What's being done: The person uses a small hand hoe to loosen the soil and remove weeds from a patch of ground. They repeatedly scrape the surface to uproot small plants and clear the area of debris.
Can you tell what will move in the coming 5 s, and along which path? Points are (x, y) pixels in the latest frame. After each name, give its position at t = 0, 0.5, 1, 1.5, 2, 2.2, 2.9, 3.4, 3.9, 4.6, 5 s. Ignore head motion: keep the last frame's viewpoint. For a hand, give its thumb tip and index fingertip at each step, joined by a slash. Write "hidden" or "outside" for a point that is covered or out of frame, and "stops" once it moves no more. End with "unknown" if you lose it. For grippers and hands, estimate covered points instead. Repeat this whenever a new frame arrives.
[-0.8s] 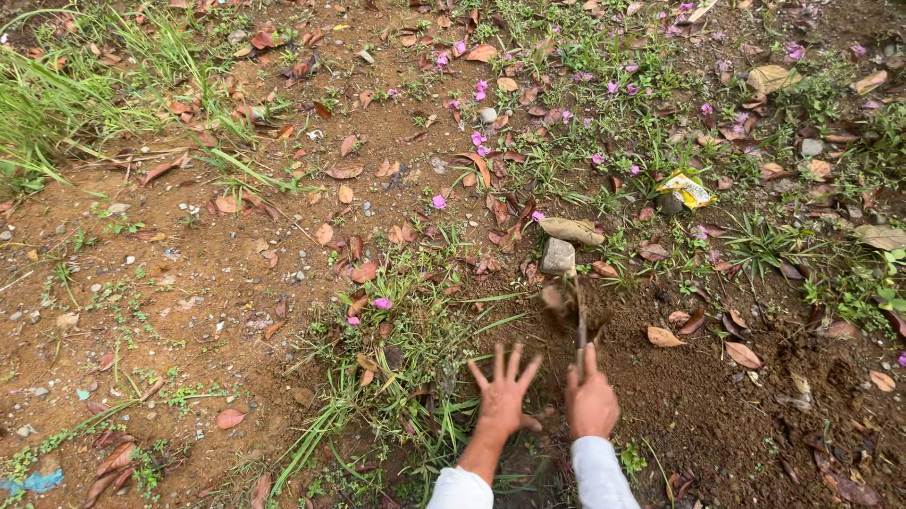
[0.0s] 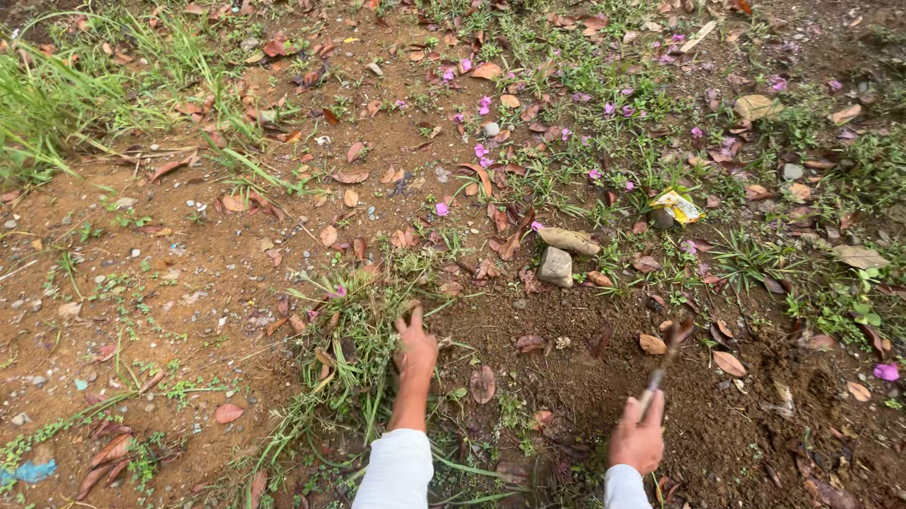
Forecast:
small hand hoe: (660, 372) (531, 391) (574, 346) (569, 345) (558, 340) (553, 315) (514, 296) (422, 359) (454, 316) (439, 333) (515, 315)
pile of uprooted weeds: (351, 361) (351, 361) (351, 361) (351, 361) (351, 361) (367, 356) (349, 350) (333, 350) (337, 352) (343, 349) (345, 350)
small brown stone: (409, 310) (421, 334) (421, 334) (421, 334) hidden hidden hidden hidden hidden hidden hidden
left hand: (424, 339)/(414, 308) (515, 372)/(542, 337) (462, 343)/(453, 314) (539, 363)/(542, 338) (448, 366)/(436, 328) (461, 395)/(447, 342) (427, 328)/(403, 300) (392, 304)/(377, 292) (425, 335)/(395, 304) (407, 319)/(404, 309) (505, 384)/(506, 357)
right hand: (635, 396)/(658, 388) (528, 424)/(542, 394) (575, 391)/(591, 369) (565, 388)/(578, 368) (553, 371)/(569, 351) (549, 348)/(564, 328) (505, 331)/(520, 314) (428, 378)/(429, 351) (466, 360)/(474, 333) (457, 369)/(463, 345) (518, 348)/(529, 330)

